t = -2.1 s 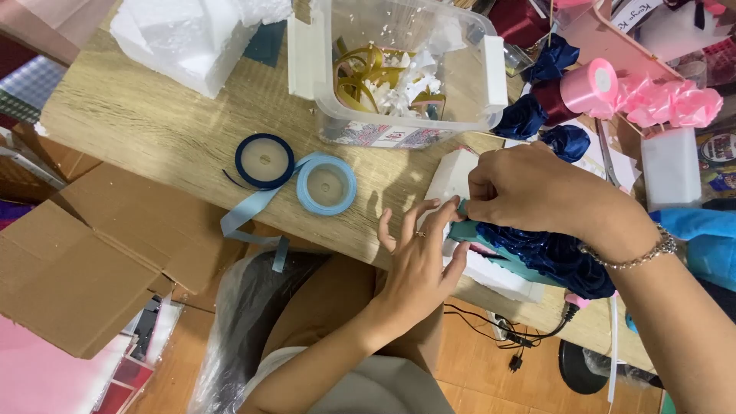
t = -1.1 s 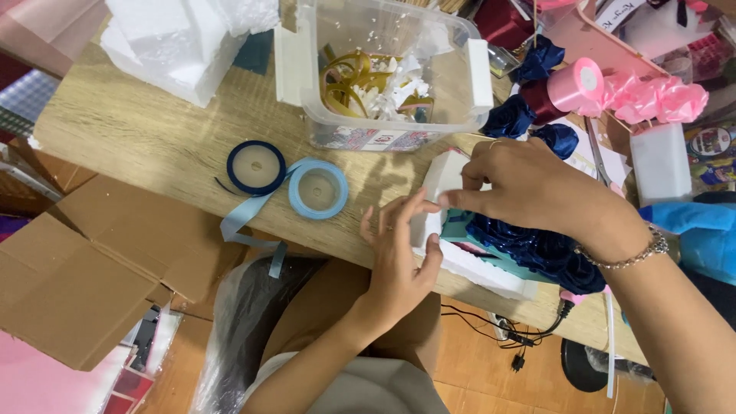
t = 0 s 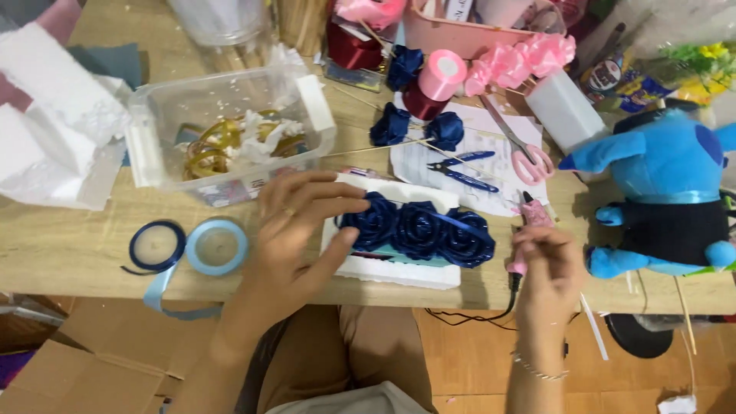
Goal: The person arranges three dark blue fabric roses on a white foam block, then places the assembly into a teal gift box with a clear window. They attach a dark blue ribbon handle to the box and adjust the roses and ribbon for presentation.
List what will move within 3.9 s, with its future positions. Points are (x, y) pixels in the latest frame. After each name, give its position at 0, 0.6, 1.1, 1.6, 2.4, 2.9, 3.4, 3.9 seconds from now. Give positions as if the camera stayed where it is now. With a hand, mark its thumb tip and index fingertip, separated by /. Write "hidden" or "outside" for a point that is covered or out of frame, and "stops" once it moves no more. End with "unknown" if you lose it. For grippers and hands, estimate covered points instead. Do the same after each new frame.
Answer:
teal gift box with blue roses and ribbon handle: (416, 231) (431, 239) (394, 232) (400, 233) (411, 236) stops
left hand: (353, 230)/(366, 207) (470, 224)/(452, 219) (334, 234)/(331, 222) (358, 266)/(339, 242) (352, 263)/(346, 260) (317, 257)/(321, 236) (341, 228)/(331, 184) (340, 218)/(339, 180)
right hand: (523, 243)/(523, 236) (471, 266)/(467, 259) (454, 274)/(455, 258) (443, 271)/(453, 260) (440, 267)/(448, 267) (515, 256)/(514, 245) (450, 236)/(458, 192) (458, 233)/(461, 191)

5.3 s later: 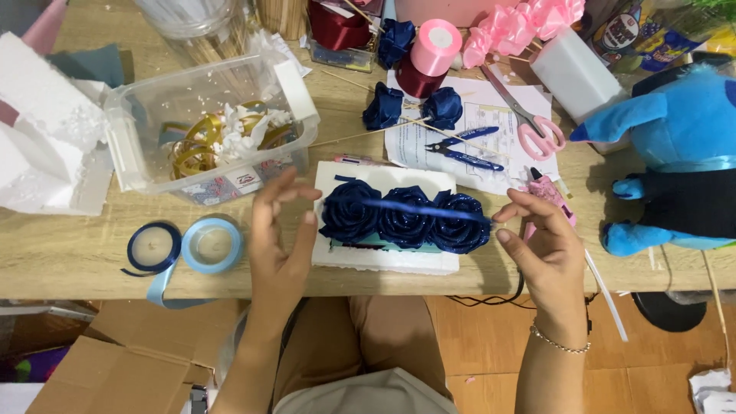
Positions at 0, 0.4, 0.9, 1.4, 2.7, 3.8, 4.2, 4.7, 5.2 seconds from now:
left hand: (308, 215)/(295, 170) (321, 236)/(307, 198) (324, 253)/(310, 220) (328, 260)/(312, 227) (318, 269)/(300, 230) (322, 269)/(310, 230) (317, 264)/(304, 226) (322, 265)/(308, 229) (325, 268)/(308, 230)
right hand: (494, 231)/(510, 191) (471, 248)/(487, 205) (461, 261)/(503, 234) (459, 265)/(501, 239) (462, 264)/(497, 236) (465, 270)/(492, 243) (469, 268)/(496, 243) (469, 264)/(498, 240) (465, 274)/(492, 245)

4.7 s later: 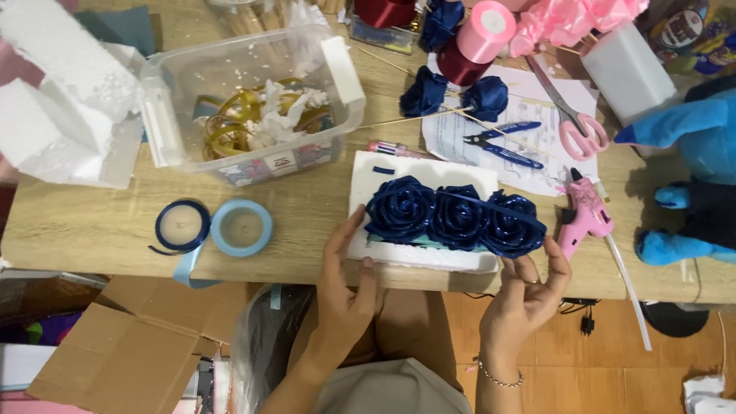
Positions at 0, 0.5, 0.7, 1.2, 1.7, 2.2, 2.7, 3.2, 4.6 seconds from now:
left hand: (367, 258)/(354, 219) (365, 259)/(349, 219) (357, 254)/(342, 213) (358, 255)/(347, 215) (360, 258)/(351, 212) (365, 267)/(355, 218) (327, 267)/(324, 220) (316, 273)/(313, 238) (339, 275)/(347, 243)
right hand: (510, 264)/(545, 243) (503, 273)/(536, 246) (508, 268)/(546, 234) (501, 272)/(538, 237) (499, 272)/(532, 242) (507, 267)/(539, 240) (597, 232)/(615, 210) (470, 215)/(455, 191) (467, 207)/(477, 209)

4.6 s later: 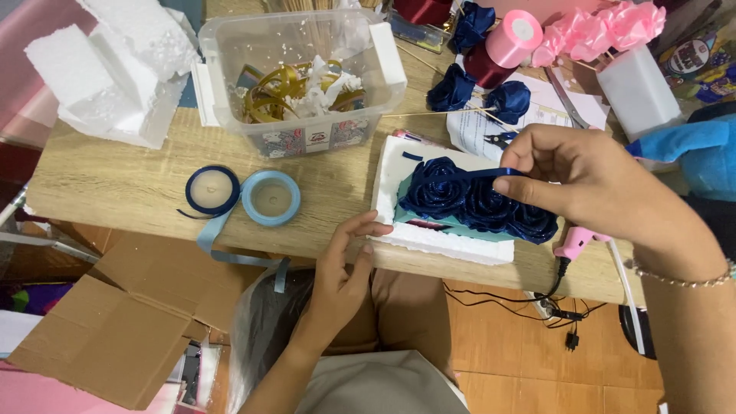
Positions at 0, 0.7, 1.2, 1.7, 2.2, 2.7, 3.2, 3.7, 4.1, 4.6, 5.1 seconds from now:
teal gift box with blue roses and ribbon handle: (481, 205) (478, 204) (476, 206) (474, 206) (475, 204) (478, 200) (484, 194) (487, 192) (495, 187) (506, 179) (502, 187)
left hand: (367, 245)/(377, 215) (378, 239)/(386, 212) (382, 240)/(388, 203) (428, 241)/(396, 159) (426, 238)/(390, 159) (426, 237)/(394, 160) (426, 237)/(395, 160) (429, 236)/(398, 160) (429, 236)/(401, 162) (426, 236)/(397, 160) (423, 237)/(405, 166)
right hand: (499, 187)/(508, 189) (526, 197)/(533, 204) (506, 189)/(519, 208) (498, 188)/(524, 209) (497, 184)/(512, 206) (506, 175)/(540, 200) (521, 166)/(545, 191) (522, 161)/(542, 187) (540, 148)/(547, 172) (558, 133)/(563, 153) (551, 148)/(555, 172)

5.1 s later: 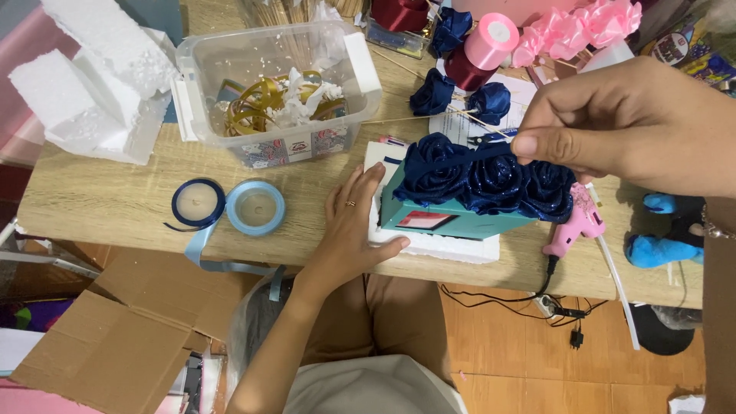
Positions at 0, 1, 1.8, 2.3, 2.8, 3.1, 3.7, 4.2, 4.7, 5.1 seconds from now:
teal gift box with blue roses and ribbon handle: (483, 187) (478, 193) (475, 202) (475, 210) (460, 212) (426, 210) (413, 219) (449, 218) (448, 214) (447, 211)
white foam block base: (434, 206) (433, 209) (433, 212) (435, 212) (452, 211) (451, 207) (456, 207) (480, 205) stops
left hand: (407, 240)/(387, 171) (409, 231)/(395, 189) (413, 240)/(396, 189) (411, 241)/(401, 185) (406, 241)/(392, 178) (392, 250)/(392, 208) (364, 235)/(363, 209) (393, 225)/(392, 181) (400, 225)/(396, 174) (404, 202)/(404, 163)
right hand: (519, 148)/(526, 171) (514, 162)/(526, 186) (501, 174)/(510, 196) (495, 177)/(512, 198) (644, 216)/(655, 202) (484, 254)/(500, 215) (482, 258)/(492, 229) (490, 244)/(505, 223) (494, 256)/(509, 223) (470, 268)/(507, 230)

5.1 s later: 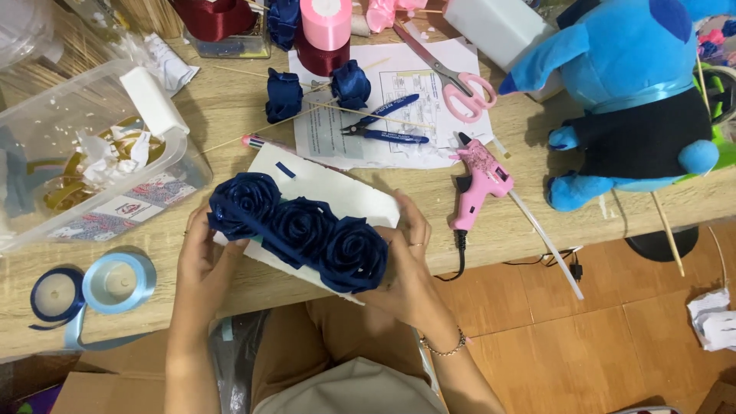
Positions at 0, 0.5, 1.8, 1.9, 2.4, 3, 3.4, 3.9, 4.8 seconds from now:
teal gift box with blue roses and ribbon handle: (298, 232) (307, 244) (242, 254) (242, 250) (239, 235) (231, 239) stops
white foam block base: (308, 221) (307, 234) (253, 286) (254, 283) (247, 275) stops
left hand: (250, 237)/(234, 195) (241, 257)/(211, 213) (279, 318)/(159, 277) (296, 314)/(154, 271) (293, 299)/(126, 248) (289, 301)/(127, 244) (287, 301)/(125, 248) (288, 303)/(127, 245) (287, 306)/(129, 242)
right hand: (343, 285)/(367, 235) (335, 329)/(396, 226) (312, 291)/(309, 271) (308, 287)/(310, 271) (303, 267)/(308, 258) (292, 283)/(304, 268) (303, 274)/(306, 263) (303, 277)/(308, 269) (297, 284)/(312, 279)

